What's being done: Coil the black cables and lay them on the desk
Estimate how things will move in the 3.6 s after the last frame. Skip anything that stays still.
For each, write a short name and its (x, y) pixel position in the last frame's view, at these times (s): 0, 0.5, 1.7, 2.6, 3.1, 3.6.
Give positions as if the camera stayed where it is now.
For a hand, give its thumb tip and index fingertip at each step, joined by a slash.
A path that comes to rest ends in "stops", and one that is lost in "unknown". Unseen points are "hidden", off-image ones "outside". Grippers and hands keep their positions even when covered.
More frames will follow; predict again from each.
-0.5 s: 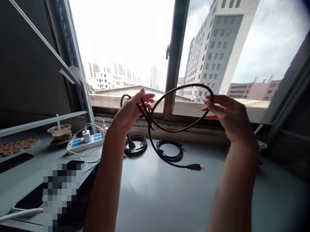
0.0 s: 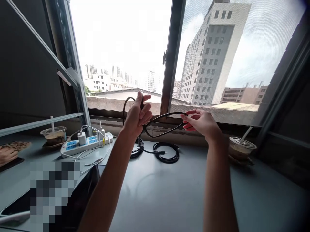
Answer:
long black cable: (153, 121) (154, 121) (179, 110) (181, 132) (188, 124) (180, 135)
left hand: (140, 90)/(150, 99) (148, 88)/(153, 109) (126, 86)/(139, 104) (162, 101)/(168, 127) (178, 105)/(181, 133) (184, 116)/(184, 145)
right hand: (181, 114)/(187, 115) (164, 109)/(164, 122) (235, 94)/(222, 95) (179, 105)/(183, 119) unknown

